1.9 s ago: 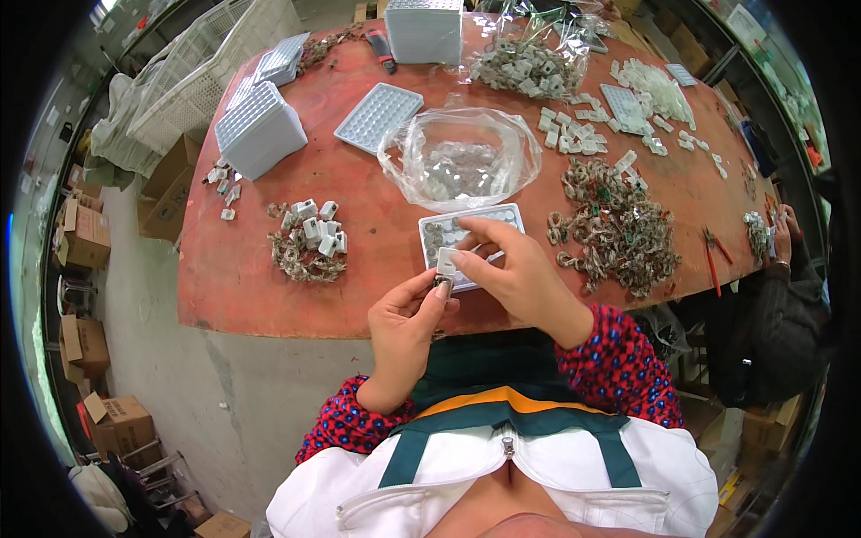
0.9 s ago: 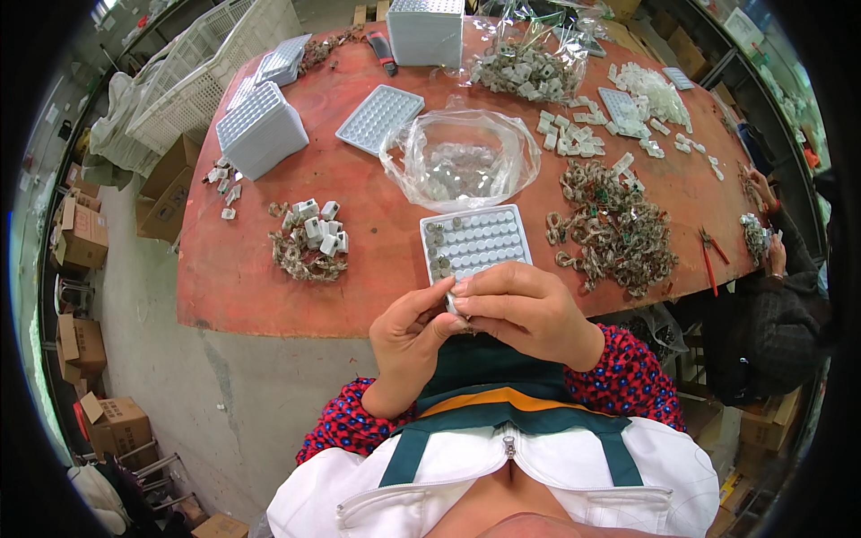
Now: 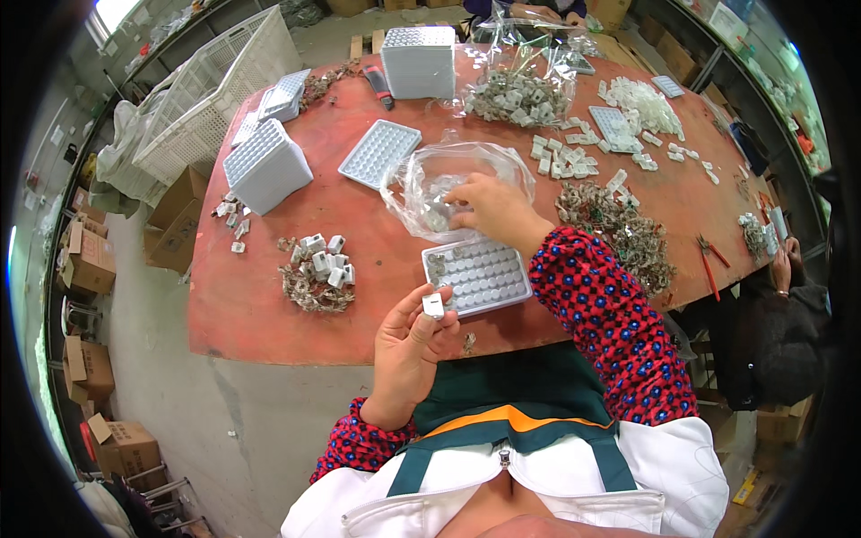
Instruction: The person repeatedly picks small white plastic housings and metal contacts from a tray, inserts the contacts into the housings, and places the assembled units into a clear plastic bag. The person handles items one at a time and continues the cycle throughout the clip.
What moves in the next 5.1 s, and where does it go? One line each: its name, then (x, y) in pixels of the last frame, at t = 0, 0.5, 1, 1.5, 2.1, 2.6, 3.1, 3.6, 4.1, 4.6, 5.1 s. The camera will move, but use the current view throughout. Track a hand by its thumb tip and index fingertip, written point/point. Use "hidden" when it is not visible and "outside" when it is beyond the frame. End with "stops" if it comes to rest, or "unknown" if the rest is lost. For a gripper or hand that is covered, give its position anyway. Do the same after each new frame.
white plastic housing with attached wire bundle: (433, 307) (432, 305) (432, 309) (431, 308) (453, 313) (459, 322) (459, 322) (348, 288) (256, 255) stops
left hand: (424, 314)/(426, 281) (408, 304)/(423, 280) (407, 301)/(426, 284) (407, 301)/(425, 284) (433, 314)/(450, 291) (446, 322)/(459, 299) (444, 320)/(460, 300) (273, 265)/(259, 245) (392, 339)/(392, 342) (422, 307)/(419, 311) (416, 308)/(413, 311)
right hand: (455, 216)/(453, 201) (468, 193)/(466, 188) (469, 180)/(467, 184) (469, 182)/(467, 178) (475, 306)/(468, 297) (479, 321)/(477, 311) (477, 322)/(471, 312) (475, 310)/(458, 284) (561, 337)/(547, 328) (642, 220)/(638, 218) (563, 187)/(551, 162)

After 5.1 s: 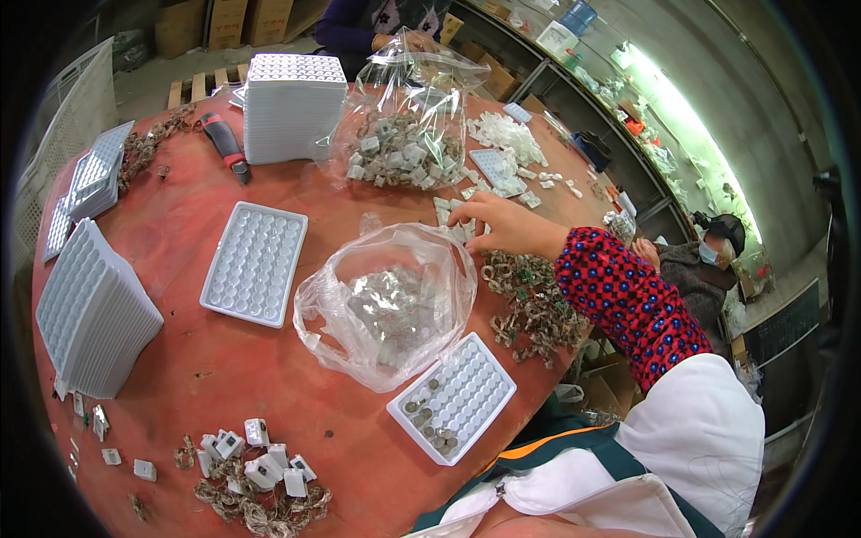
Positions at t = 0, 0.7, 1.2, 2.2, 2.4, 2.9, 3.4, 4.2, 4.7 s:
white hinged plastic housing: hidden (508, 298) (512, 386) (515, 383) (515, 383) (505, 374) (556, 421) (556, 429) (551, 428)
coiled LED wire bundle with contact: hidden hidden (508, 457) (551, 409) (544, 409) (560, 375) (551, 410) (551, 423) (554, 420)
left hand: (300, 407)/(297, 411) (328, 485)/(334, 485) (502, 455)/(497, 438) (542, 408)/(532, 399) (539, 409)/(531, 400) (500, 379)/(488, 374) (541, 421)/(538, 396) (543, 436)/(532, 417) (541, 435)/(528, 416)
right hand: (471, 250)/(453, 224) (525, 291)/(513, 285) (554, 409)/(542, 388) (567, 403)/(564, 393) (553, 407)/(557, 395) (564, 380)/(564, 370) (566, 411)/(568, 405) (568, 425)/(562, 420) (564, 430)/(559, 417)

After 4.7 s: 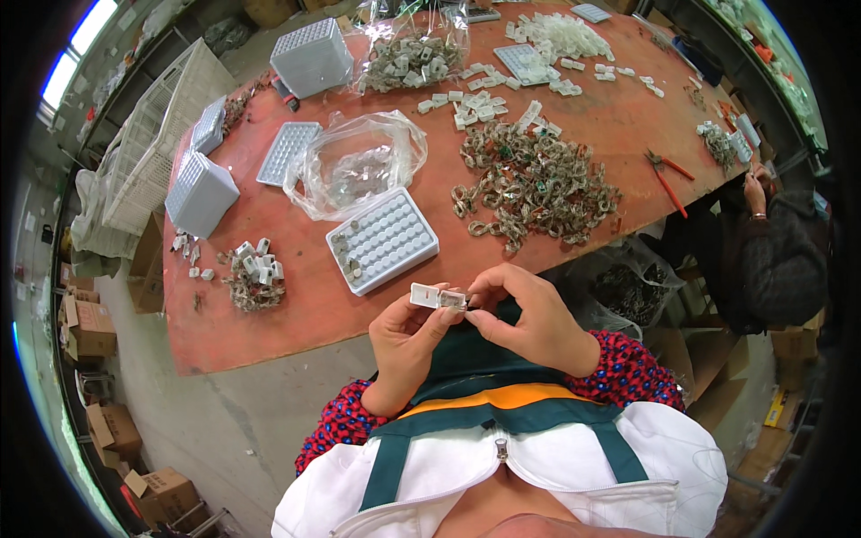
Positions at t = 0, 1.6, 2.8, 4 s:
white hinged plastic housing: (436, 297) (324, 284) (337, 286) (340, 287)
coiled LED wire bundle with contact: (470, 303) (356, 325) stops
left hand: (448, 311)/(446, 288) (327, 305)/(328, 283) (344, 305)/(342, 285) (346, 304)/(344, 284)
right hand: (473, 318)/(471, 300) (369, 263)/(372, 252) (374, 272)/(377, 263) (373, 273)/(364, 267)

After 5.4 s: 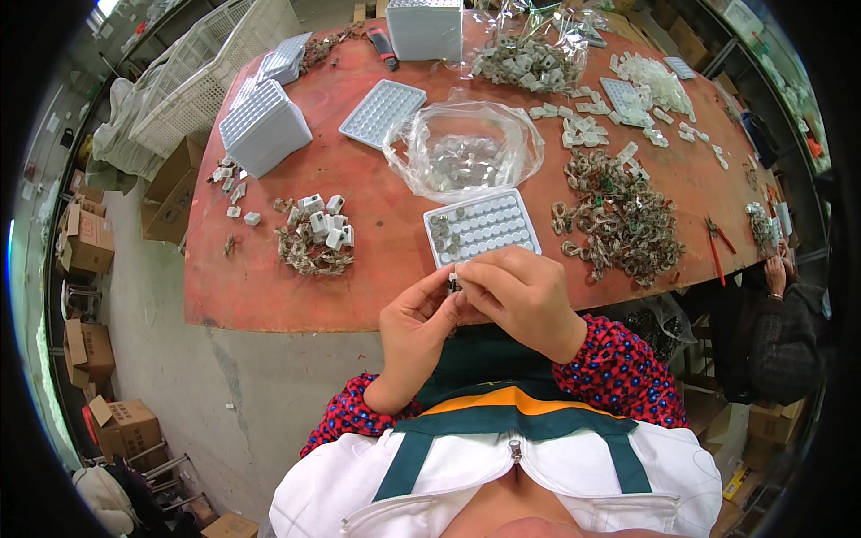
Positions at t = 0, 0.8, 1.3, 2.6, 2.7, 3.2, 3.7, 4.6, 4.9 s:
white hinged plastic housing: (453, 281) (467, 302) (453, 312) (444, 273) (440, 278) (470, 297) (465, 289) (455, 278) (470, 288)
coiled LED wire bundle with contact: hidden (469, 337) (471, 345) (466, 312) (463, 313) (484, 332) (480, 322) (470, 313) (487, 324)
left hand: (455, 297)/(453, 265) (462, 321)/(462, 279) (459, 326)/(452, 288) (433, 287)/(435, 254) (417, 283)/(429, 256) (442, 291)/(466, 271) (440, 285)/(460, 266) (427, 274)/(451, 257) (441, 285)/(466, 265)
right hand: (467, 289)/(463, 269) (483, 299)/(483, 282) (471, 330)/(462, 312) (460, 158)/(453, 152) (463, 193)/(450, 188) (504, 280)/(495, 275) (504, 216)/(501, 205) (485, 221)/(481, 220) (482, 286)/(487, 277)

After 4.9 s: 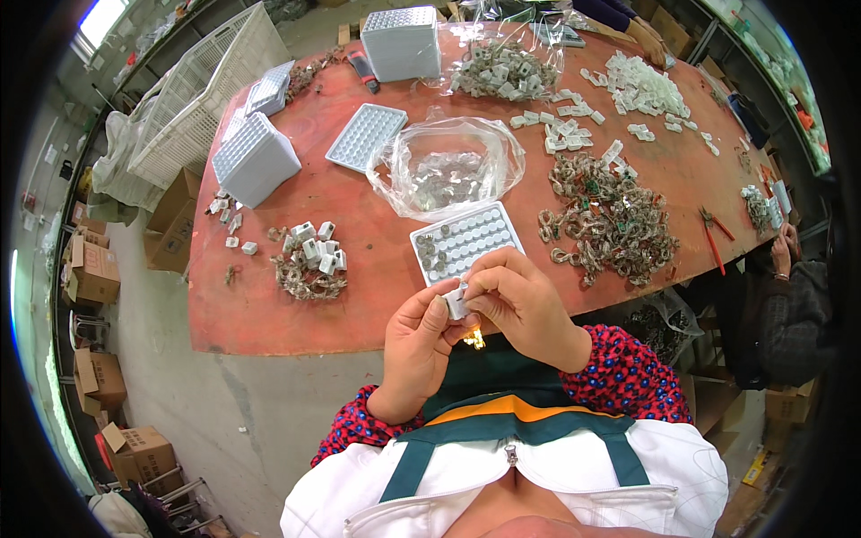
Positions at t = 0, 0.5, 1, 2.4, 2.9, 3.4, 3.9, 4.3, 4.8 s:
white hinged plastic housing: (456, 304) (459, 315) (463, 315) (310, 199) stops
coiled LED wire bundle with contact: (475, 338) (478, 347) (478, 344) (288, 205) stops
white hinged plastic housing: hidden hidden hidden (507, 265) (486, 300) (477, 291) (459, 316) (457, 318) (468, 327)
coiled LED wire bundle with contact: hidden hidden hidden hidden (545, 229) (566, 218) (507, 320) (500, 328) (487, 329)
left hand: (430, 303)/(454, 281) (443, 311)/(462, 289) (446, 317)/(458, 291) (490, 279)/(502, 261) (485, 306)/(495, 290) (477, 295)/(487, 285) (490, 320)/(497, 311) (492, 325)/(494, 312) (487, 341)/(484, 307)
right hand: (469, 301)/(472, 292) (479, 313)/(476, 299) (489, 313)/(483, 295) (536, 286)/(521, 269) (542, 238)/(554, 222) (568, 217)/(557, 200) (516, 323)/(503, 298) (522, 335)/(511, 316) (506, 338)/(501, 322)

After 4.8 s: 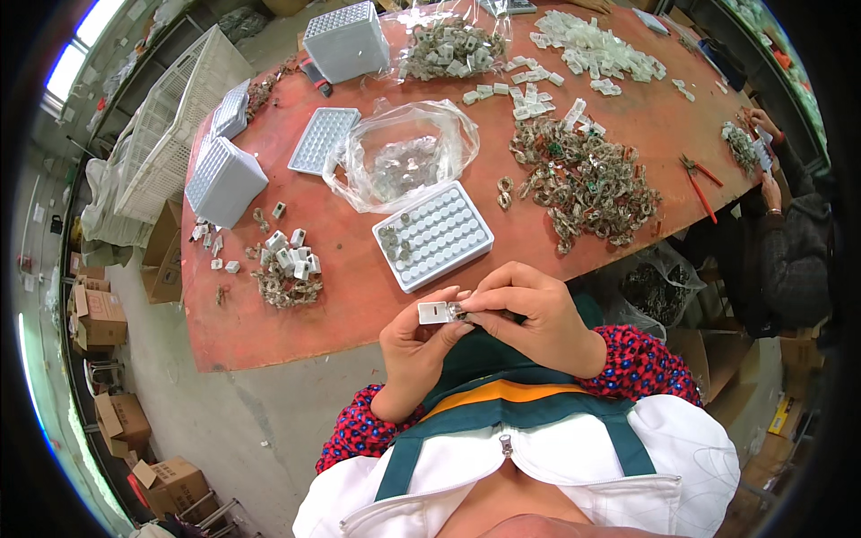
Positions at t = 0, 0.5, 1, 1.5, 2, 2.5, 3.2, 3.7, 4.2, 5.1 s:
white hinged plastic housing: (439, 312) (429, 303) (426, 302) (383, 294) (389, 271) (401, 271) (392, 278) (399, 278) (401, 280) (390, 275)
coiled LED wire bundle with contact: (459, 312) (448, 304) (474, 305) (436, 318) (407, 320) (402, 293) (406, 322) hidden hidden (406, 319)
left hand: (463, 324)/(455, 290) (449, 317)/(442, 285) (440, 313)/(436, 283) (387, 301)/(394, 280) (390, 293)/(389, 272) (404, 298)/(395, 266) (394, 299)/(390, 276) (398, 299)/(396, 276) (404, 304)/(397, 275) (394, 296)/(387, 272)
right hand: (477, 319)/(469, 304) (468, 320)/(455, 301) (472, 314)/(471, 306) (446, 280)/(448, 274) (423, 256)/(419, 247) (413, 295)/(408, 282) (419, 272)/(412, 258) (414, 299)/(398, 283) (414, 299)/(412, 288) (413, 269)/(399, 256)

